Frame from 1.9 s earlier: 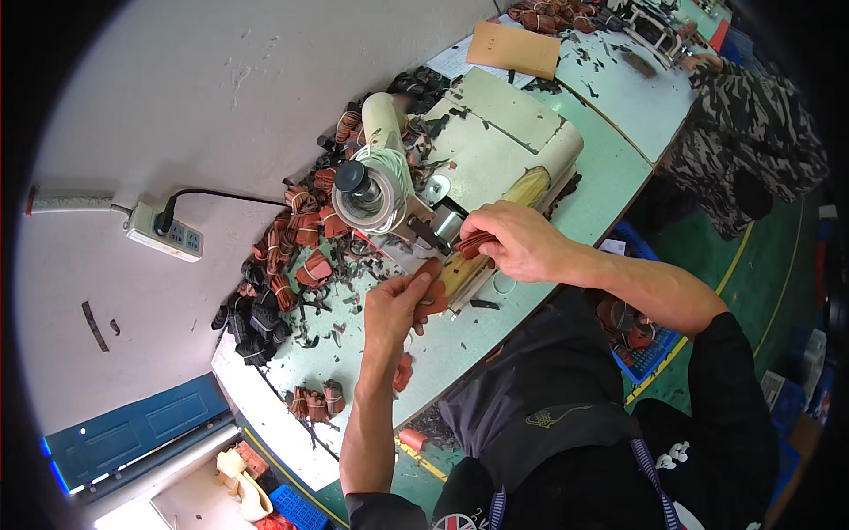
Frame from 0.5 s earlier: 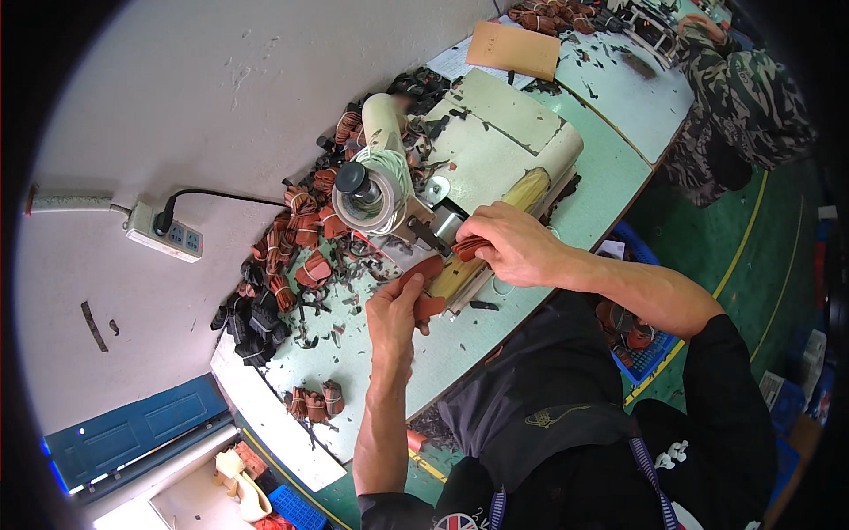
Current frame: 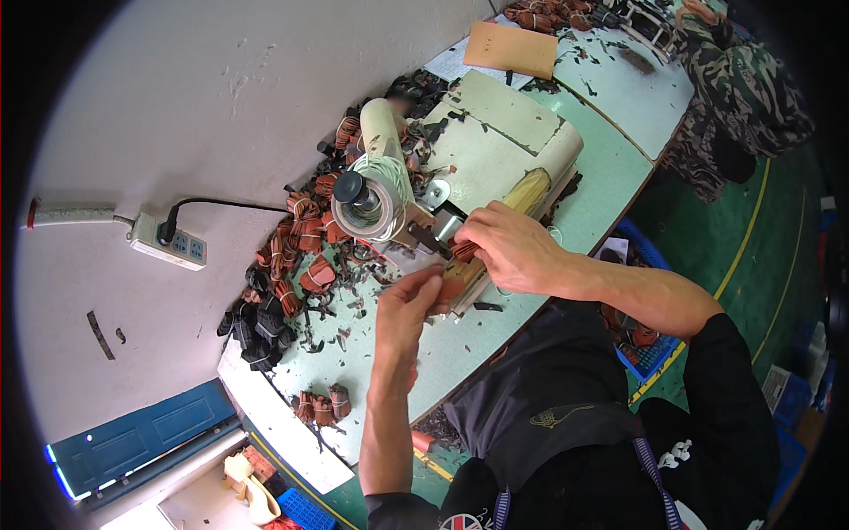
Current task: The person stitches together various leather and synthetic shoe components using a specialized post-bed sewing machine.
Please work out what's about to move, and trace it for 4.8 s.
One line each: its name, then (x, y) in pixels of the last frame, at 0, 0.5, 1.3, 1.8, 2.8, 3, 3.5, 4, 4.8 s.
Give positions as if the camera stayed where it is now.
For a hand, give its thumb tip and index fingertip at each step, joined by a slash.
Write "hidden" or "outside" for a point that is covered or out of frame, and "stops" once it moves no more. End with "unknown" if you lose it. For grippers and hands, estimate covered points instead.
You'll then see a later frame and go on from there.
stack of reddish-brown leather pieces: (464, 249) (468, 254) (486, 144) (492, 153) stops
stack of reddish-brown leather pieces: (395, 374) (395, 374) (395, 374) (395, 374) (399, 382) (399, 387) (404, 375) (397, 384) (433, 360)
left hand: (436, 278)/(441, 269) (439, 258)/(433, 257) (373, 386)/(372, 386) (386, 398)/(379, 397) (406, 377)/(404, 369) (405, 382)/(403, 371) (411, 377)/(404, 361) (398, 385)/(389, 366) (446, 370)/(412, 349)
right hand: (483, 252)/(468, 240) (478, 250)/(458, 239) (495, 153)/(495, 120) (440, 365)/(435, 356) (417, 375)/(405, 365) (417, 374)/(406, 363) (422, 372)/(413, 355) (426, 358)/(420, 350) (459, 360)/(436, 343)

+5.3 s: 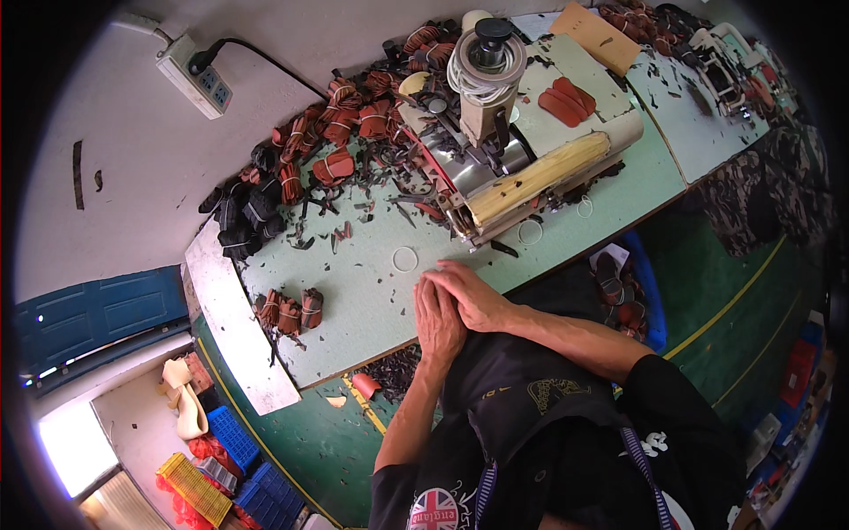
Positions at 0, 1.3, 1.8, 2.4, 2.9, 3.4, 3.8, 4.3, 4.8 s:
stack of reddish-brown leather pieces: hidden (464, 210) (464, 210) (471, 204) (470, 202) (471, 204) (467, 203) (508, 177) (508, 175)
left hand: (454, 298)/(435, 271) (465, 182)/(462, 202) (465, 185)/(463, 195) (470, 187)/(468, 196) (464, 182)/(461, 193) (461, 178)/(460, 187) (452, 180)/(448, 184) (455, 185)/(451, 184) (459, 183)/(456, 182)
right hand: (453, 297)/(432, 273) (514, 168)/(511, 150) (519, 176)/(514, 171) (517, 173)/(511, 163) (518, 163)/(516, 152) (513, 174)/(511, 159) stops

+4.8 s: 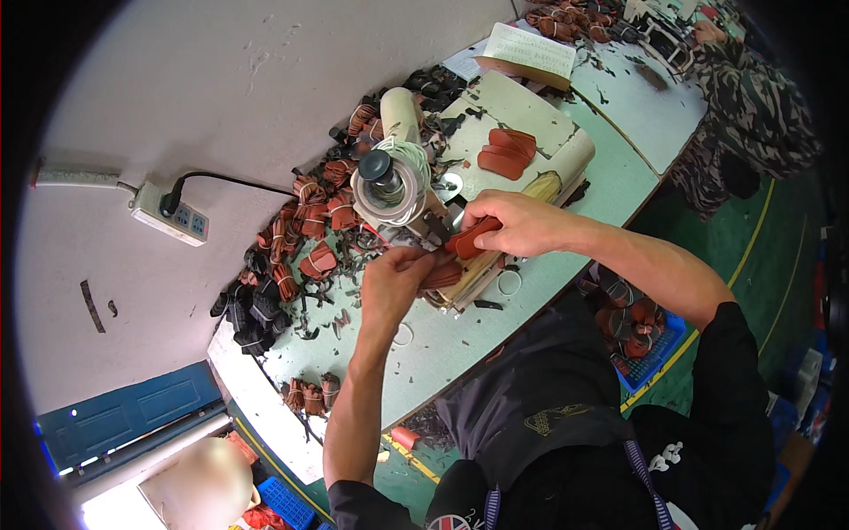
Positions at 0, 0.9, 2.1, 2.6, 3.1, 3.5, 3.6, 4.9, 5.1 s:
stack of reddish-brown leather pieces: (471, 240) (473, 235) (489, 250) (464, 287) (436, 289) (438, 283) (438, 281) (442, 283) (435, 286)
left hand: (428, 260)/(427, 257) (429, 262)/(427, 256) (486, 297)/(460, 271) (468, 318)/(443, 272) (432, 276)/(436, 281) (438, 248)/(444, 265) (438, 257)/(442, 272) (441, 256)/(444, 268) (433, 266)/(439, 276)
right hand: (479, 240)/(470, 223) (481, 238)/(471, 226) (496, 257)/(479, 229) (469, 302)/(446, 293) (479, 260)/(476, 250) (471, 235)/(469, 221) (477, 232)/(476, 221) (474, 239)/(466, 233) (489, 238)/(479, 231)

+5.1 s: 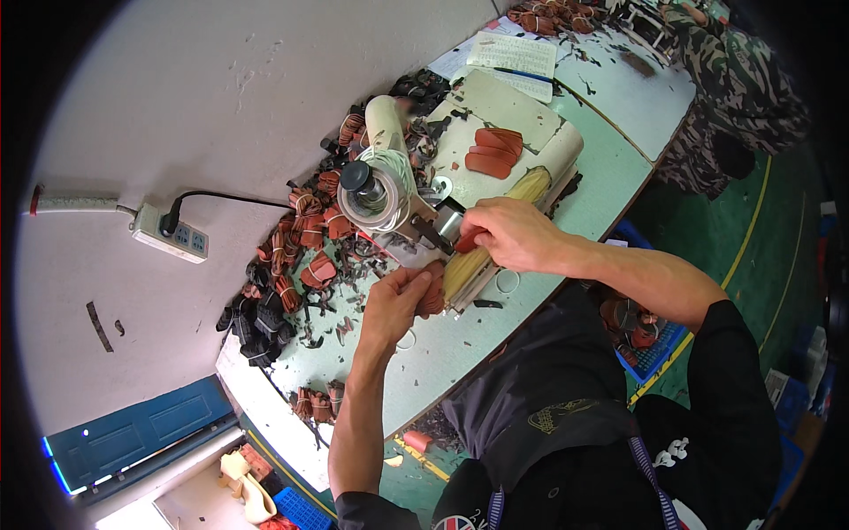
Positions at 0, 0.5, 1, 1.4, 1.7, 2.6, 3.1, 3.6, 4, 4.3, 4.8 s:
stack of reddish-brown leather pieces: (431, 290) (431, 288) (432, 286) (439, 282) (462, 248) (463, 242) (461, 244) (475, 238) (471, 248) (457, 251) (468, 251)
left hand: (427, 270)/(434, 280) (427, 266)/(435, 273) (430, 269)/(436, 271) (434, 260)/(440, 265) (432, 264)/(433, 277) (424, 270)/(430, 276) (427, 271)/(430, 271) (381, 308)/(374, 306) (425, 272)/(430, 283) (432, 258)/(431, 270) (421, 267)/(420, 269)
right hand: (481, 238)/(471, 232) (479, 238)/(471, 232) (479, 238)/(470, 227) (470, 244)/(460, 238) (475, 245)/(465, 237) (480, 244)/(467, 233) (479, 247)/(463, 227) (488, 240)/(469, 215) (483, 251)/(469, 242) stops

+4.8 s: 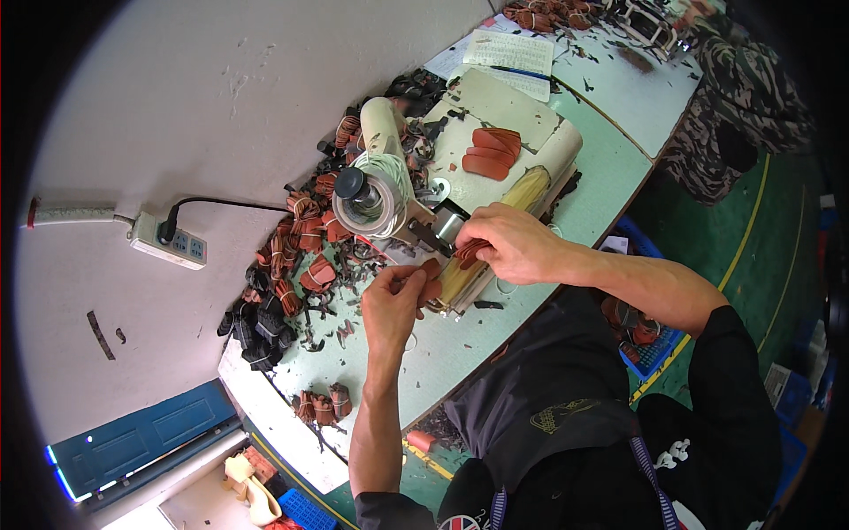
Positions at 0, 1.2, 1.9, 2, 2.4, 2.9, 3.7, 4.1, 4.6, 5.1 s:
stack of reddish-brown leather pieces: (492, 152) (492, 152) (486, 162) (488, 189) (482, 329) (412, 410) (431, 414) (474, 412) (324, 411) hidden
stack of reddish-brown leather pieces: (470, 252) (479, 211) (484, 171) (488, 192) (482, 329) (413, 409) (433, 412) (476, 410) (324, 411) hidden
white rubber band: (407, 343) (407, 343) (407, 343) (407, 343) (407, 343) (403, 341) (441, 415) (461, 419) hidden hidden
left hand: (423, 268)/(421, 270) (405, 292)/(403, 287) (444, 330)/(440, 321) (478, 332)/(467, 311) (501, 322)/(504, 306) (435, 400)/(423, 391) (451, 412)/(426, 375) (469, 424)/(456, 387) (365, 405)/(336, 391) (318, 364)/(303, 357)
right hand: (482, 253)/(466, 243) (491, 222)/(473, 196) (494, 185)/(485, 166) (496, 209)/(489, 187) (502, 347)/(498, 291) (427, 354)/(419, 347) (450, 349)/(439, 367) (446, 400)/(455, 396) (471, 389)/(455, 372) (487, 158)/(483, 154)

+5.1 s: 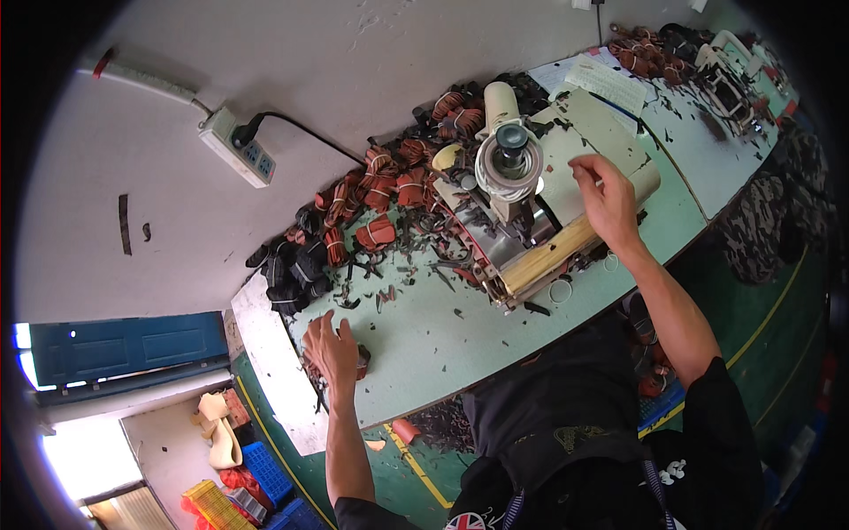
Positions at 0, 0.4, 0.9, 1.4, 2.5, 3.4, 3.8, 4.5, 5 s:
banded bundle of brown leather pieces: hidden (460, 126) (460, 126) (467, 128) (371, 301) (394, 291) stops
bundle of dark-backed brown leather pieces: hidden (447, 108) (447, 108) (455, 105) (390, 301) (476, 363) (487, 351) (509, 351) (478, 343)
white rubber band: hidden (446, 103) (446, 103) (454, 101) (386, 305) (459, 344) (497, 364) (505, 339) hidden
left hand: (345, 324)/(331, 313) (395, 208)/(391, 198) (439, 147)/(440, 109) (455, 140)/(469, 116) (405, 314)/(373, 298) (472, 359)/(494, 357) (489, 358)/(495, 353) (513, 366)/(507, 351) (476, 345)/(490, 333)
right hand: (574, 173)/(570, 168) (568, 176)/(565, 171) (570, 185)/(568, 179) (571, 192)/(567, 184) (566, 174)/(563, 170) (496, 370)/(495, 364) (505, 358)/(504, 362) (520, 338)/(508, 333) (538, 302)/(536, 289)

